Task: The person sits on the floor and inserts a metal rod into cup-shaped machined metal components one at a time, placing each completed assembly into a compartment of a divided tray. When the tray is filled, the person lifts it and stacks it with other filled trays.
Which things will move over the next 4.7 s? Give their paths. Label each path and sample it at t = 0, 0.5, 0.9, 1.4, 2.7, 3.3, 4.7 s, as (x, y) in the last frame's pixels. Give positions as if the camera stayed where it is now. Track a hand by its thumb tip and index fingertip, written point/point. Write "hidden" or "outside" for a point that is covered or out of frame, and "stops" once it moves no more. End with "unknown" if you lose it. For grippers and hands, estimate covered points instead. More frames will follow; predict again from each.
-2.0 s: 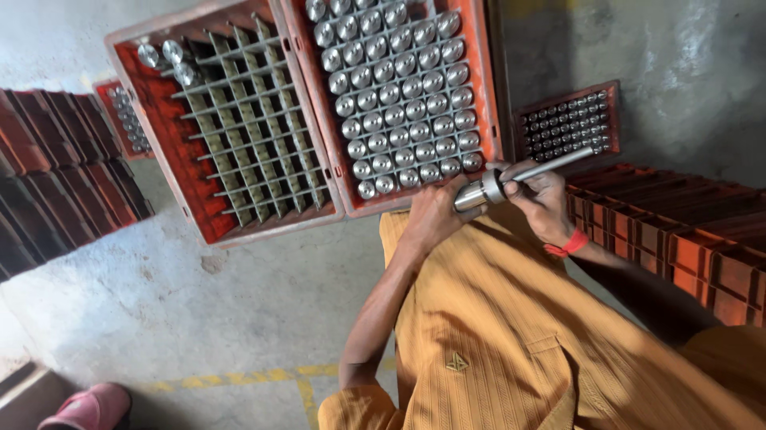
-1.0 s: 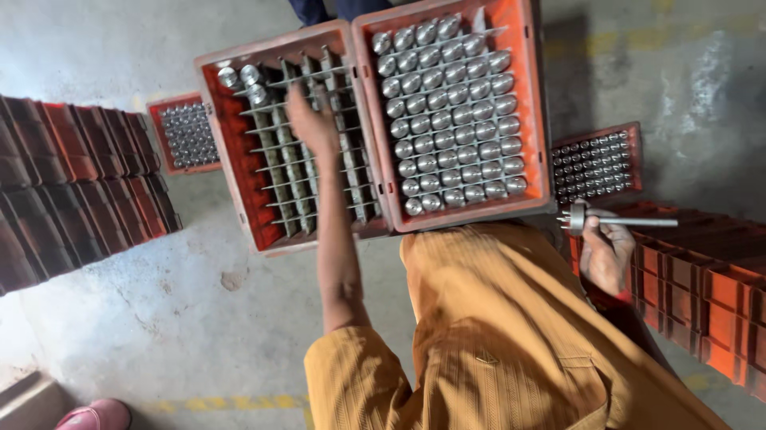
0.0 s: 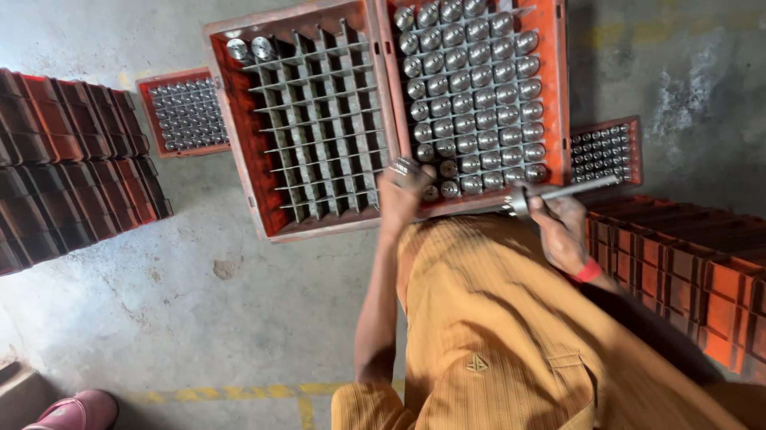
metal rod tool with pronged round head: (553, 195) (569, 201) (611, 202) (640, 188) (614, 222) (567, 205) (684, 167)
cup-shaped metal component: (407, 173) (507, 229) (527, 222) (512, 199) hidden hidden hidden
cup-shaped metal component: (238, 50) (238, 50) (238, 50) (238, 50) (238, 50) (327, 143) (482, 30)
left hand: (430, 166)/(419, 171) (522, 241)/(514, 222) (539, 233)/(531, 208) (524, 215)/(511, 187) (261, 55)/(213, 28) (355, 136)/(350, 146) (483, 51)/(471, 7)
right hand: (531, 204)/(532, 196) (541, 214)/(540, 210) (580, 215)/(578, 208) (609, 193)/(610, 189) (591, 222)/(589, 213) (545, 208)/(545, 200) (657, 162)/(661, 158)

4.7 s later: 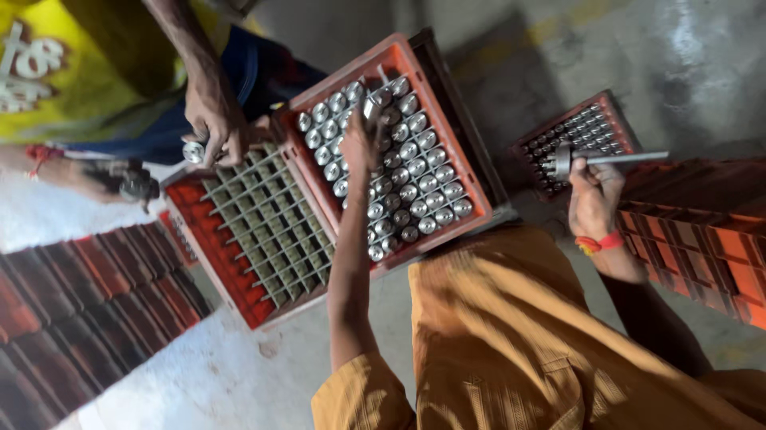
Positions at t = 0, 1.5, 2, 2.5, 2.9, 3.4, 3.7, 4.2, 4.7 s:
metal rod tool with pronged round head: (598, 160) (509, 207) (542, 217) (511, 207) (485, 232) (427, 231) (421, 242) (410, 230) (426, 249)
left hand: (383, 119)/(359, 91) (385, 95)/(343, 82) unknown
right hand: (573, 162)/(575, 158) (489, 199)/(486, 198) (519, 205)/(524, 197) (509, 195)/(493, 203) (465, 222)/(457, 225) (408, 213)/(406, 213) (402, 217)/(395, 224) (383, 210)/(380, 218) (403, 225)/(399, 227)

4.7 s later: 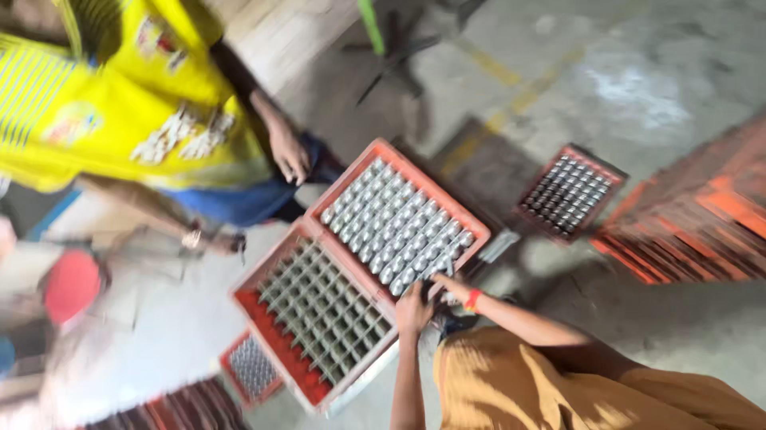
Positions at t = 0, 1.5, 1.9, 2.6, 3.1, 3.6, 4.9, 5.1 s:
metal rod tool with pronged round head: (449, 284) (451, 279) (452, 283) (451, 278) (545, 206) (538, 181) (545, 220) (541, 214)
red divided tray full of metal components: (395, 223) (395, 223) (395, 223) (394, 223) (459, 227) (461, 231) (456, 257) (452, 254)
left hand: (437, 290)/(423, 274) (421, 295)/(416, 280) (426, 301)/(420, 285) (426, 287)/(422, 277) (518, 261)/(488, 240) (403, 249)/(388, 265) (398, 292)/(403, 296) (399, 295)/(400, 297)
right hand: (422, 268)/(421, 274) (417, 267)/(420, 278) (422, 267)/(427, 276) (418, 266)/(420, 273) (521, 227)/(526, 230) (527, 200)/(541, 196) (534, 226)/(534, 227) (533, 219)/(526, 210)

